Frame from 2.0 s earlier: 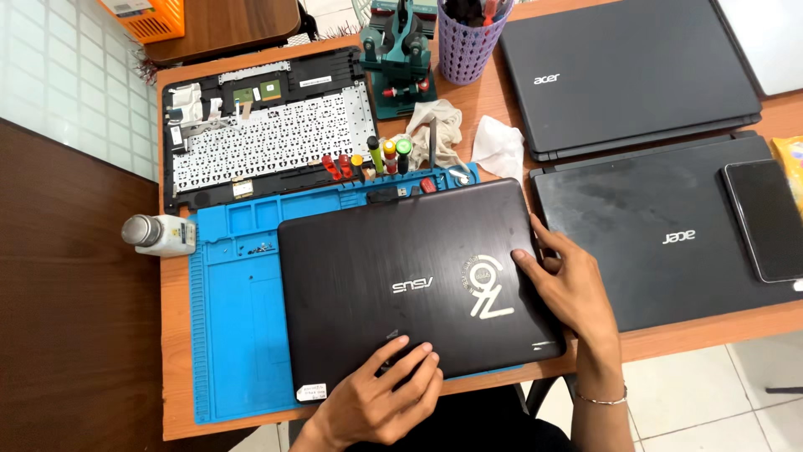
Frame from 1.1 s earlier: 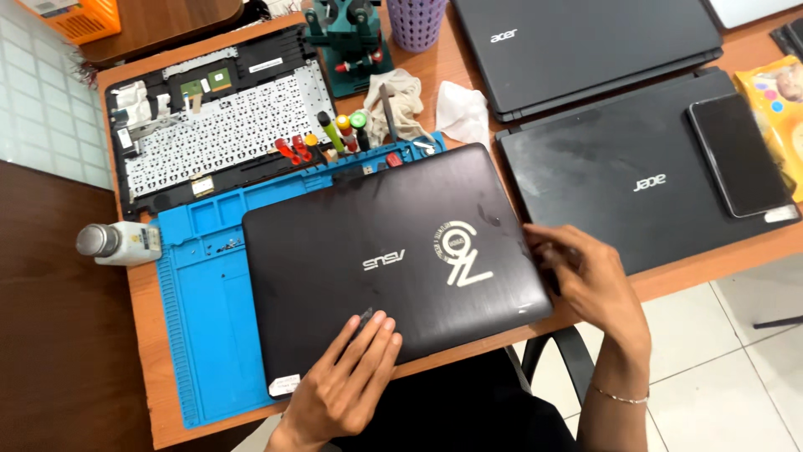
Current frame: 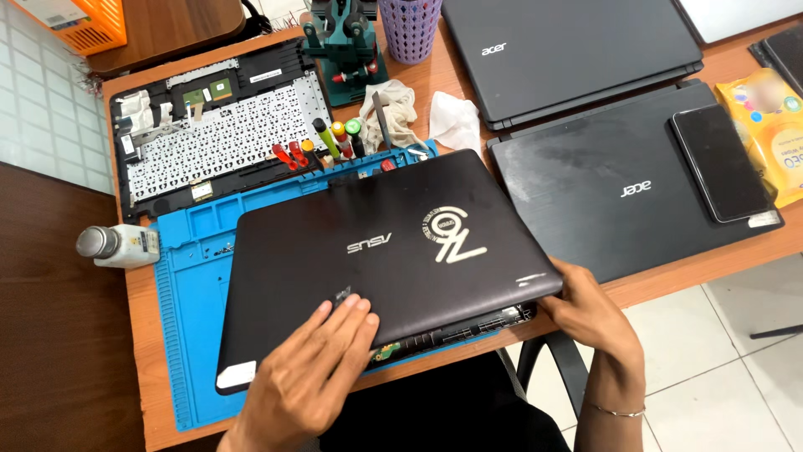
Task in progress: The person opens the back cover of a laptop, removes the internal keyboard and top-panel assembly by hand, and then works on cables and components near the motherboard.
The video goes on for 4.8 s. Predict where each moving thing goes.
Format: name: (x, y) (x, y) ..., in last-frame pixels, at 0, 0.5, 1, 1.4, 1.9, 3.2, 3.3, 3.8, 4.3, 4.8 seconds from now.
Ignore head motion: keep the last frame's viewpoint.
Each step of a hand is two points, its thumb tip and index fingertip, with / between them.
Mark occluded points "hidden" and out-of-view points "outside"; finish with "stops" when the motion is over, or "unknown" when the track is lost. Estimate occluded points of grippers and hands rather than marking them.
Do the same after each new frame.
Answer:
black ASUS laptop: (386, 266) (381, 273) (361, 255) (355, 241) (349, 237) (366, 230) (360, 228) (340, 349) stops
left hand: (369, 343)/(370, 312) (343, 287)/(333, 248) (295, 132)/(267, 131) (282, 77)/(273, 61) (287, 81)/(266, 81) (216, 118)/(195, 87) (267, 185)/(263, 174) (276, 278)/(279, 271) (216, 286)/(220, 275) (195, 280)/(202, 272)
right hand: (546, 297)/(520, 267) (521, 290)/(516, 257) (518, 293)/(519, 262) (514, 288)/(515, 258) (517, 291)/(516, 265) (506, 283)/(515, 264) (502, 266)/(513, 243) (407, 242)/(405, 210) (384, 300)/(376, 277) (387, 230)/(377, 229)

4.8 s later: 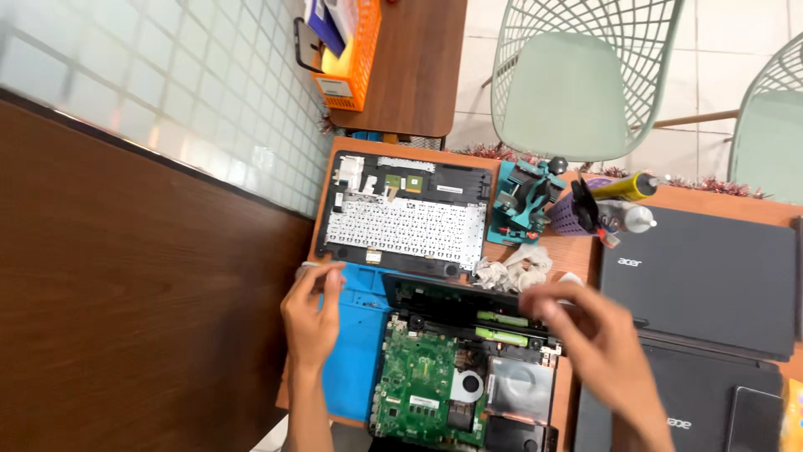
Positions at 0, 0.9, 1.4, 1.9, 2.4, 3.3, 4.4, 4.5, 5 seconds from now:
keyboard and top-panel assembly: (405, 213) (405, 224) (407, 239) (407, 239) (391, 237) (395, 243) (456, 359) (462, 366) (515, 415)
small wireless card with white label: (373, 256) (373, 256) (381, 292) (377, 296) (365, 298) (369, 317) hidden hidden hidden
left hand: (336, 272)/(341, 265) (335, 236)/(320, 222) (327, 237)/(310, 233) (305, 231)/(317, 233) (278, 231)/(293, 237) (251, 243)/(263, 238) (316, 341)/(313, 332) (320, 343)/(313, 341) (308, 336)/(294, 333)
right hand: (542, 307)/(527, 298) (493, 266)/(490, 237) (492, 291)/(487, 255) (500, 291)/(494, 264) (492, 293)/(480, 259) (531, 269)/(521, 246) (568, 341)/(564, 332) (572, 340)/(570, 330) (625, 339)/(619, 323)

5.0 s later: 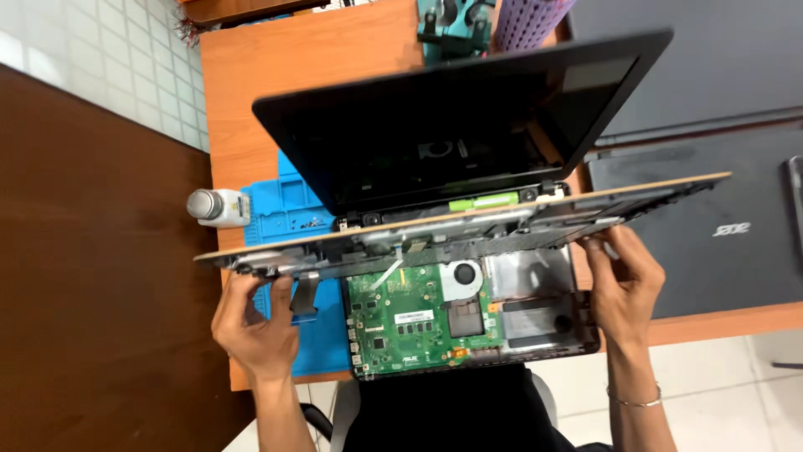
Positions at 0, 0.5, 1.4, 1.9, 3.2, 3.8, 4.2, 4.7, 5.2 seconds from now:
keyboard and top-panel assembly: (458, 235) (481, 240) (428, 202) (337, 218) (342, 274) (438, 277) (566, 285) (690, 280) (746, 208)
left hand: (288, 271)/(274, 268) (308, 256)/(304, 254) (267, 252)/(264, 247) (197, 282)/(190, 277) (219, 319)/(226, 317) (303, 298)/(305, 292) (418, 287)/(416, 269) (546, 324)/(530, 312) (552, 255)/(558, 249)
right hand: (593, 238)/(586, 224) (604, 208)/(608, 184) (581, 205)/(580, 195) (503, 219)/(494, 204) (475, 251)/(478, 241) (581, 277)/(580, 246) (719, 297)/(719, 271) outside outside

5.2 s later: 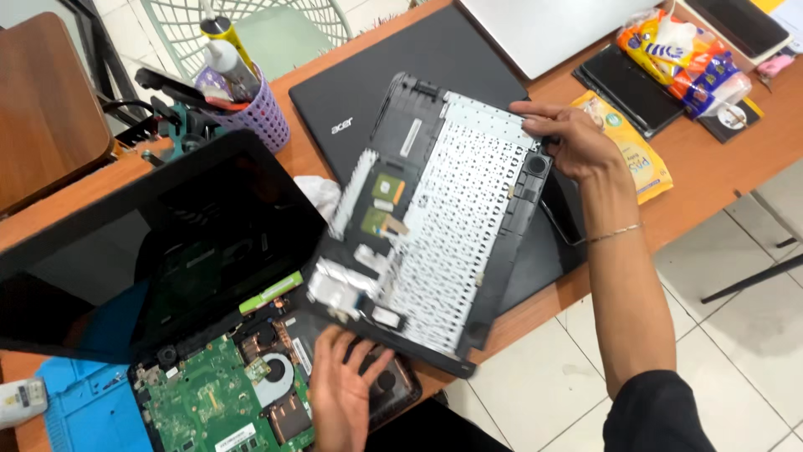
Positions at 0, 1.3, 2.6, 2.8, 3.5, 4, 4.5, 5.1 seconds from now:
small wireless card with white label: (256, 370) (256, 370) (256, 370) (256, 370) (256, 370) (303, 348) (292, 345) (290, 348)
left hand: (320, 339)/(341, 318) (406, 343)/(398, 354) (363, 314)/(358, 320) (296, 332)/(295, 335) (253, 394)/(247, 383) (242, 391)/(237, 376) (240, 383)/(237, 369) (237, 359)/(235, 359)
right hand: (528, 125)/(515, 111) (412, 97)/(406, 87) (411, 128)/(403, 105) (388, 208)/(383, 186) (290, 360)/(279, 330) (274, 372)/(268, 348) (260, 354)/(267, 345) (262, 356)/(260, 344)

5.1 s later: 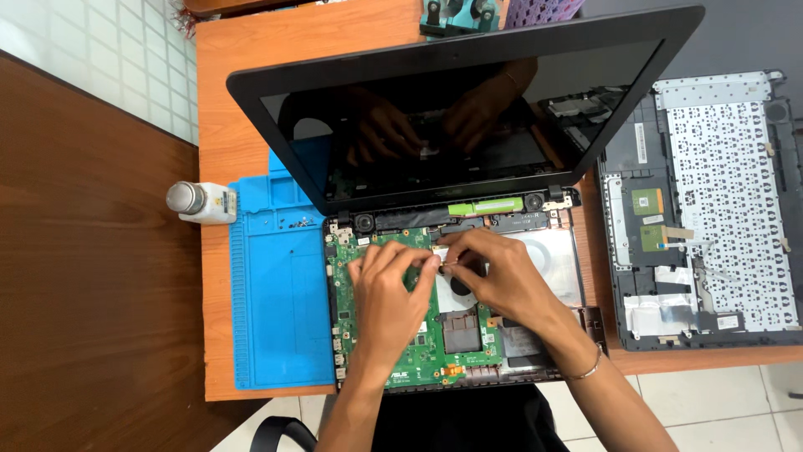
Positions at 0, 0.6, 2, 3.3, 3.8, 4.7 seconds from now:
small wireless card with white label: (443, 265) (422, 245) (440, 252) stops
left hand: (438, 262)/(430, 260) (410, 240)/(410, 241) (432, 240)/(432, 238) (416, 249)/(427, 240) stops
right hand: (450, 268)/(454, 256) (452, 259)/(456, 242) (452, 258)/(453, 238) (449, 260)/(444, 232) stops

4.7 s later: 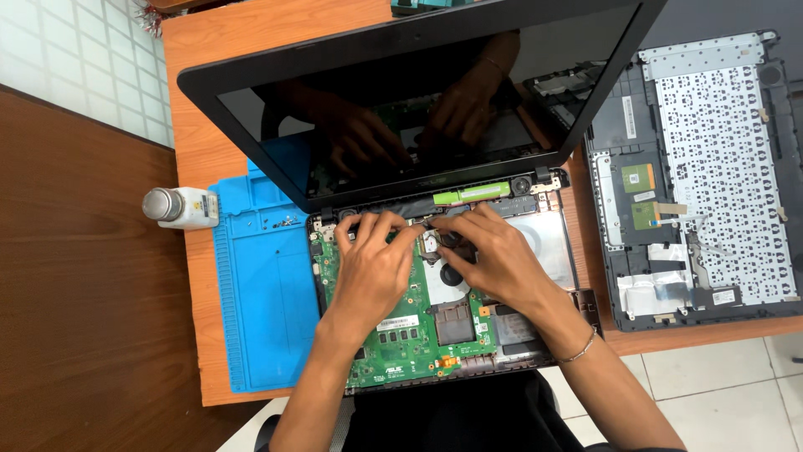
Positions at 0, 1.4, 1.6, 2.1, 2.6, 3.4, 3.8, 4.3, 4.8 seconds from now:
left hand: (408, 248)/(420, 229) (429, 257)/(429, 234) (427, 252)/(426, 231) (422, 255)/(423, 233) (425, 257)/(422, 235) stops

